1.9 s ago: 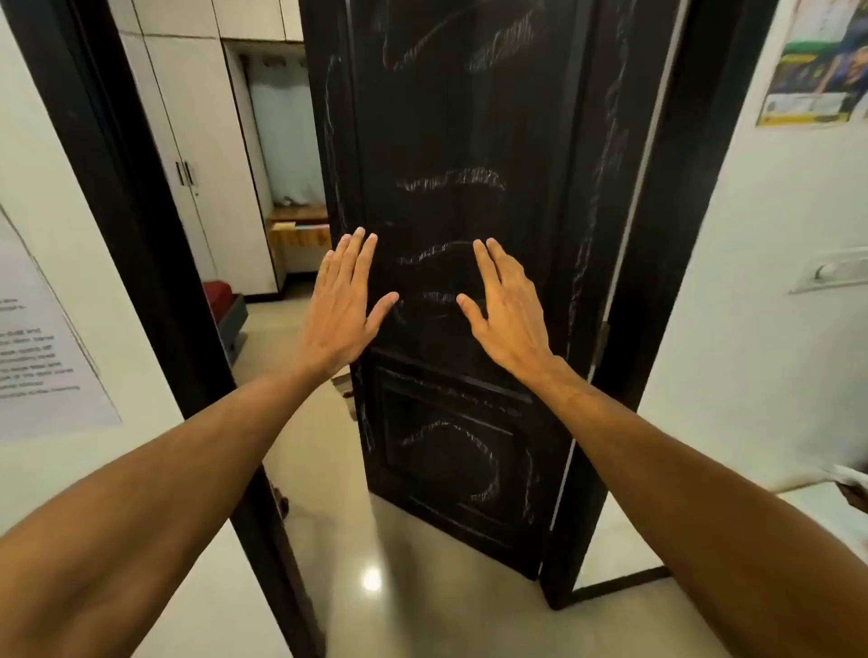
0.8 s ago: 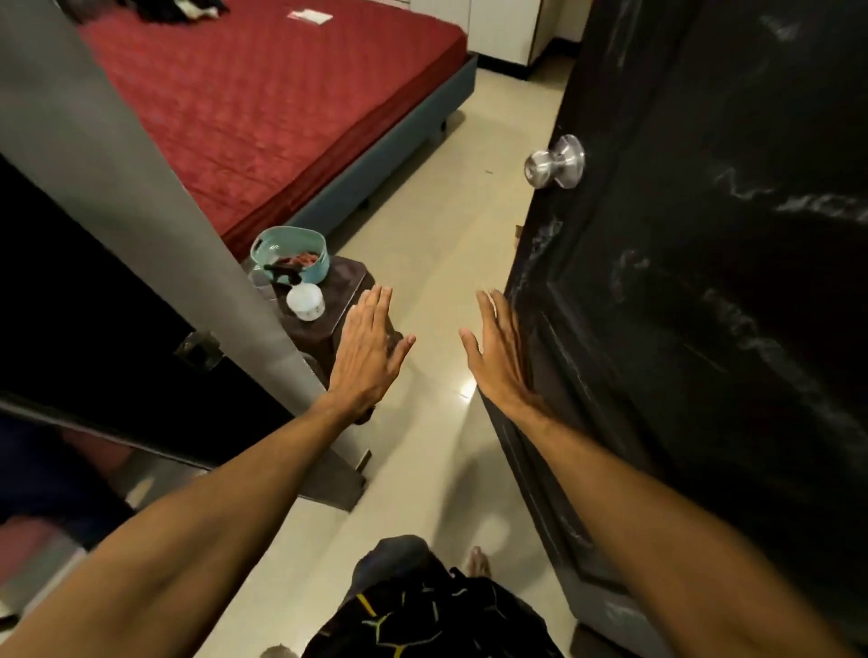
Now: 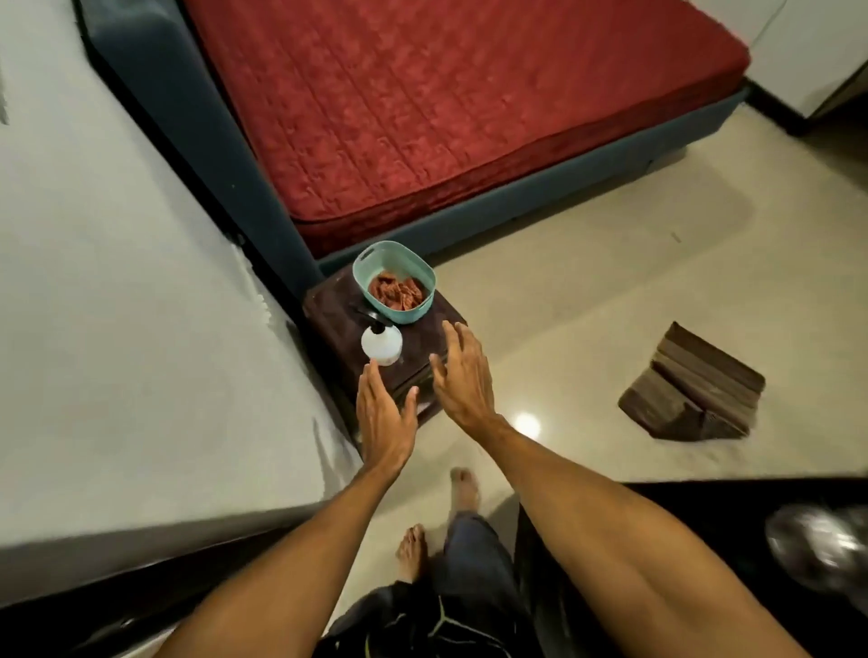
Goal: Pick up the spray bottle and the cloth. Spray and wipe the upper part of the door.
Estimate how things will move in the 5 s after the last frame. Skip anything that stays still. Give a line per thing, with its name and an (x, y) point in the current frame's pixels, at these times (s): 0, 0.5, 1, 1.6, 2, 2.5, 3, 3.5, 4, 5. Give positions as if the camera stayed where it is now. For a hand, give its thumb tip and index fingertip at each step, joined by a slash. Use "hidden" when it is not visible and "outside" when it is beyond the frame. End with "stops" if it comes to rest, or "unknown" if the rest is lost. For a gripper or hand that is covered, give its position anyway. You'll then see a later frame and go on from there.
white spray bottle with black trigger: (381, 341) (381, 341) (379, 334) (376, 330) (405, 361) (431, 440) (458, 563) outside outside outside
orange checked cloth: (396, 290) (396, 290) (384, 281) (377, 266) (413, 252) (478, 378) (579, 538) outside hidden hidden
left hand: (414, 389)/(371, 364) (390, 341)/(342, 329) (387, 323)/(355, 309) (367, 299)/(355, 299) (396, 318)/(389, 317) (441, 389)/(439, 391) (506, 527)/(493, 530) outside outside unknown
right hand: (435, 354)/(451, 322) (425, 296)/(425, 274) (391, 301)/(376, 279) (395, 270)/(386, 266) (422, 266)/(414, 255) (483, 397)/(481, 380) (570, 584)/(577, 551) outside unknown

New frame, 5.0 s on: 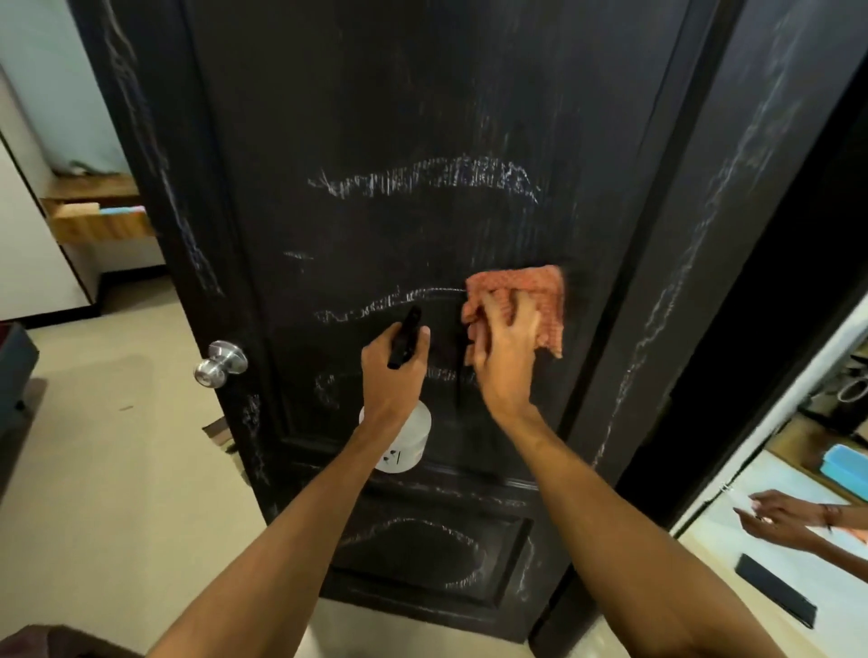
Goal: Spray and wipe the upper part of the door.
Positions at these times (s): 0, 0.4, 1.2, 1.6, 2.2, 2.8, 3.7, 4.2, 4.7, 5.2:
white spray bottle with black trigger: (399, 421) (381, 369) (308, 236) (232, 186) (139, 14) outside outside outside outside outside
orange checked cloth: (517, 307) (482, 241) (422, 64) outside outside outside outside outside outside outside
black door with chalk marks: (427, 258) (427, 258) (427, 258) (417, 173) (392, 64) outside outside (370, 5) outside outside
left hand: (424, 324)/(426, 338) (395, 277)/(399, 292) (312, 115)/(319, 142) (223, 50)/(228, 73) outside outside outside outside outside outside
right hand: (486, 332)/(484, 292) (466, 284)/(445, 247) (402, 133)/(376, 76) outside outside outside outside outside outside outside

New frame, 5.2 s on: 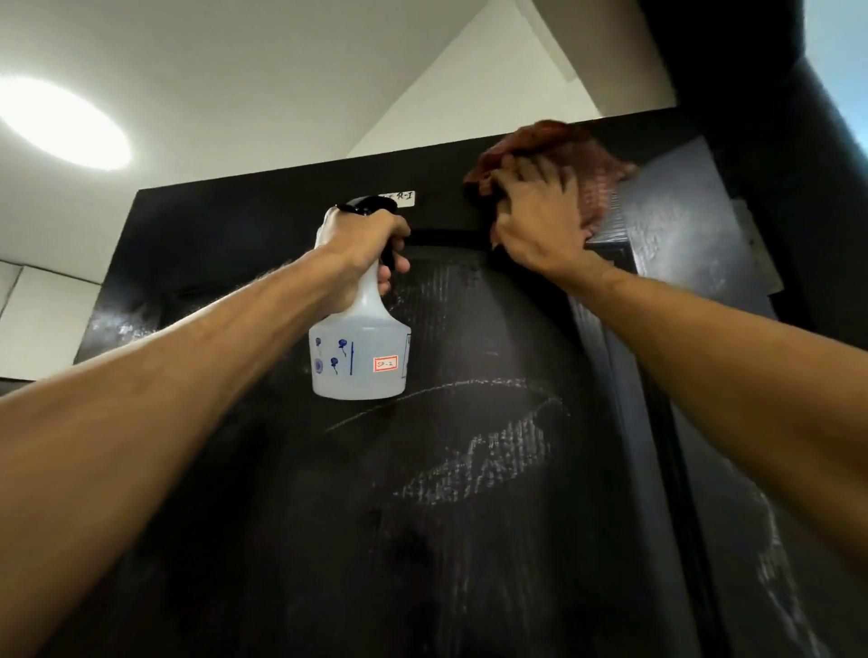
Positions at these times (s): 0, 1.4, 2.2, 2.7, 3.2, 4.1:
white spray bottle with black trigger: (361, 335) (332, 337) (6, 384) outside (192, 446) (436, 458)
orange checked cloth: (549, 174) (489, 188) (168, 253) (212, 254) (362, 284) (642, 272)
black door with chalk marks: (407, 502) (396, 509) (286, 487) (293, 528) (381, 581) (408, 601)
left hand: (403, 228)/(402, 245) (383, 232)/(378, 247) (66, 290)/(70, 294) (52, 313)/(56, 323) (254, 328)/(250, 343) (482, 333)/(483, 350)
right hand: (505, 208)/(495, 178) (444, 233)/(430, 203) (140, 292)/(130, 280) (178, 306)/(172, 274) (341, 324)/(336, 294) (598, 300)/(599, 289)

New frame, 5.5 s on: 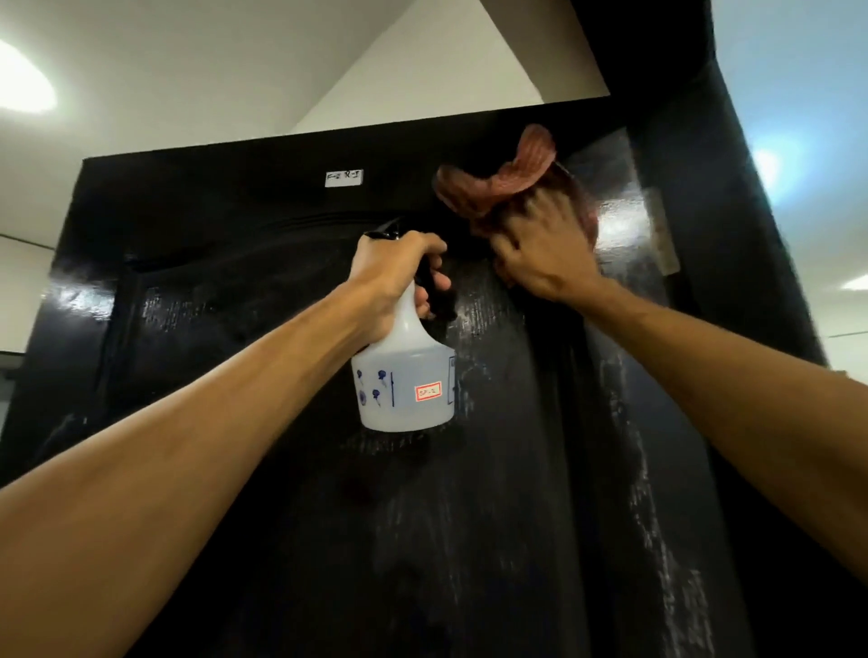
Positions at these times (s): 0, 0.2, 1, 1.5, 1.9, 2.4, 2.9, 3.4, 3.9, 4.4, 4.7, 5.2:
white spray bottle with black trigger: (403, 364) (304, 407) (68, 479) outside outside outside (41, 576) (201, 550) (299, 565) (391, 564) (449, 574) (439, 637)
orange checked cloth: (521, 197) (446, 234) (294, 251) (137, 326) (112, 312) (117, 461) (257, 371) (381, 402) (474, 353) (579, 366) (620, 338) (561, 476)
black door with chalk marks: (353, 502) (346, 529) (323, 516) (262, 509) (258, 512) (293, 545) (349, 555) (361, 595) (366, 601) (353, 611) (362, 614) (368, 630)
left hand: (440, 248)/(438, 267) (355, 287)/(353, 305) (129, 349)/(134, 362) (22, 399)/(25, 401) outside/(3, 423) outside/(3, 452) (106, 446)/(108, 459) (246, 433)/(247, 445) (340, 442)/(340, 459) (430, 434)/(429, 451) (483, 439)/(485, 459) (478, 487)/(481, 513)
right hand: (497, 234)/(502, 224) (413, 289)/(411, 271) (247, 280)/(253, 255) (120, 364)/(123, 340) (96, 338)/(92, 308) (102, 525)/(84, 492) (252, 399)/(252, 366) (360, 452)/(347, 417) (472, 375)/(467, 335) (535, 412)/(529, 371) (572, 380)/(567, 332) (544, 526)/(532, 487)

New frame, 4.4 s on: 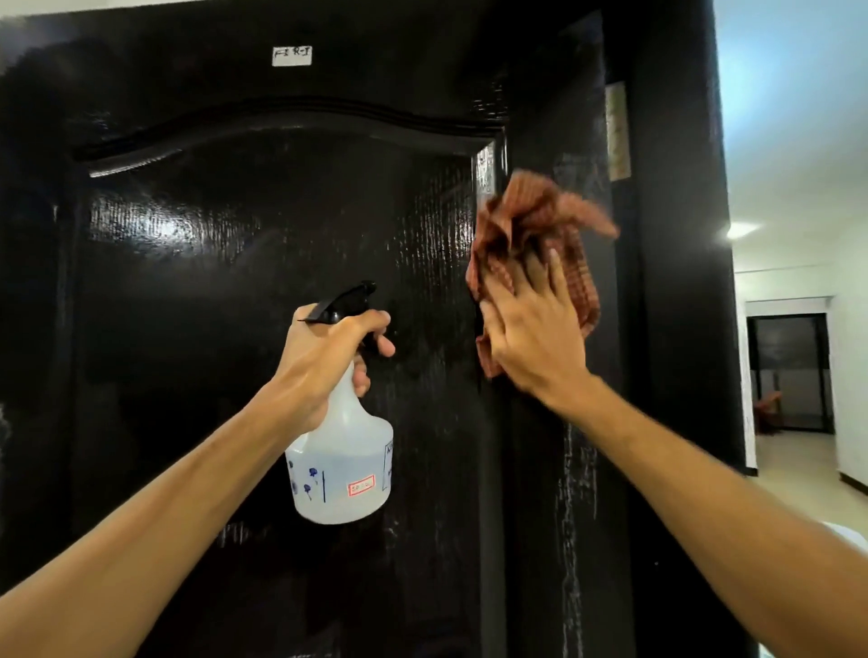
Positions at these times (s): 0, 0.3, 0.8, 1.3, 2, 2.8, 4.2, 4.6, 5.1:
white spray bottle with black trigger: (340, 442) (400, 447) (389, 500) (173, 509) outside outside (233, 548) (300, 583) (399, 601)
orange checked cloth: (534, 258) (577, 231) (504, 363) (376, 284) (136, 274) (113, 427) (408, 428) (495, 397) (570, 424)
black door with chalk marks: (298, 488) (308, 489) (314, 503) (313, 485) (227, 441) (279, 440) (345, 473) (342, 471) (336, 470)
left hand: (383, 318)/(381, 336) (437, 324)/(439, 344) (429, 371)/(431, 395) (222, 372)/(224, 389) outside outside (280, 444)/(283, 456) (364, 464)/(365, 482) (457, 483)/(458, 499)
right hand: (487, 303)/(483, 262) (526, 272)/(526, 223) (486, 405)/(476, 374) (340, 313)/(341, 291) (127, 315)/(119, 278) (125, 492)/(103, 464) (395, 479)/(397, 451) (491, 441)/(497, 427) (523, 466)/(530, 421)

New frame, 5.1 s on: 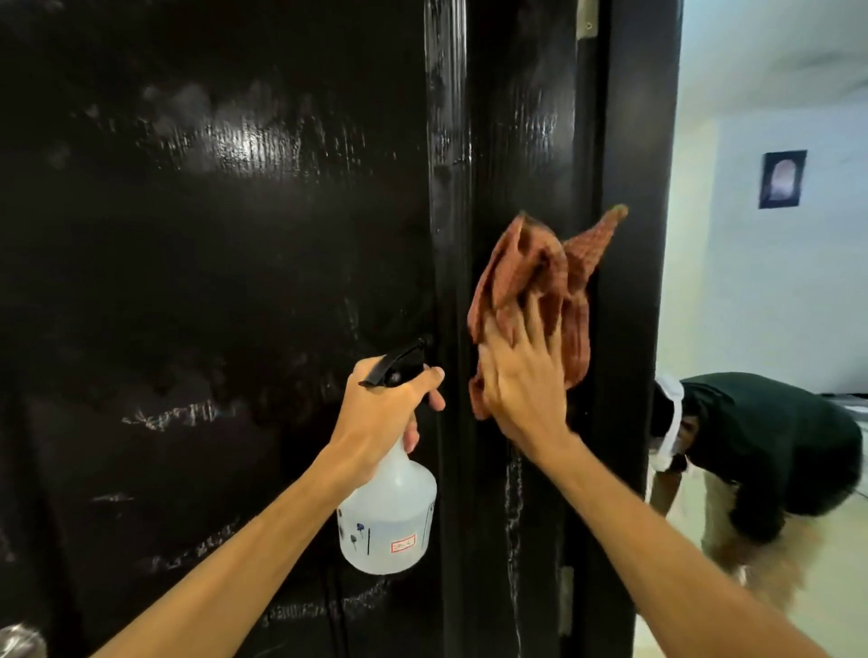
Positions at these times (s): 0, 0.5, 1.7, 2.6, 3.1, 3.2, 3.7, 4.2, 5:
white spray bottle with black trigger: (388, 494) (370, 509) outside outside outside outside outside outside outside
orange checked cloth: (534, 301) (492, 407) (152, 390) outside (2, 568) (33, 484) (204, 428) (357, 498) (367, 516)
black door with chalk marks: (271, 380) (270, 395) (214, 421) (135, 444) (200, 442) (177, 450) (222, 450) (263, 449) (285, 448)
left hand: (434, 370)/(433, 386) (410, 389)/(410, 400) outside outside outside outside outside (175, 575)/(174, 590) (244, 575)/(245, 584)
right hand: (488, 347)/(491, 303) (464, 443)/(458, 405) (154, 435)/(145, 409) outside (18, 603)/(3, 591) (42, 526)/(27, 495) (176, 504)/(180, 447) (317, 561)/(322, 517) (349, 554)/(347, 512)

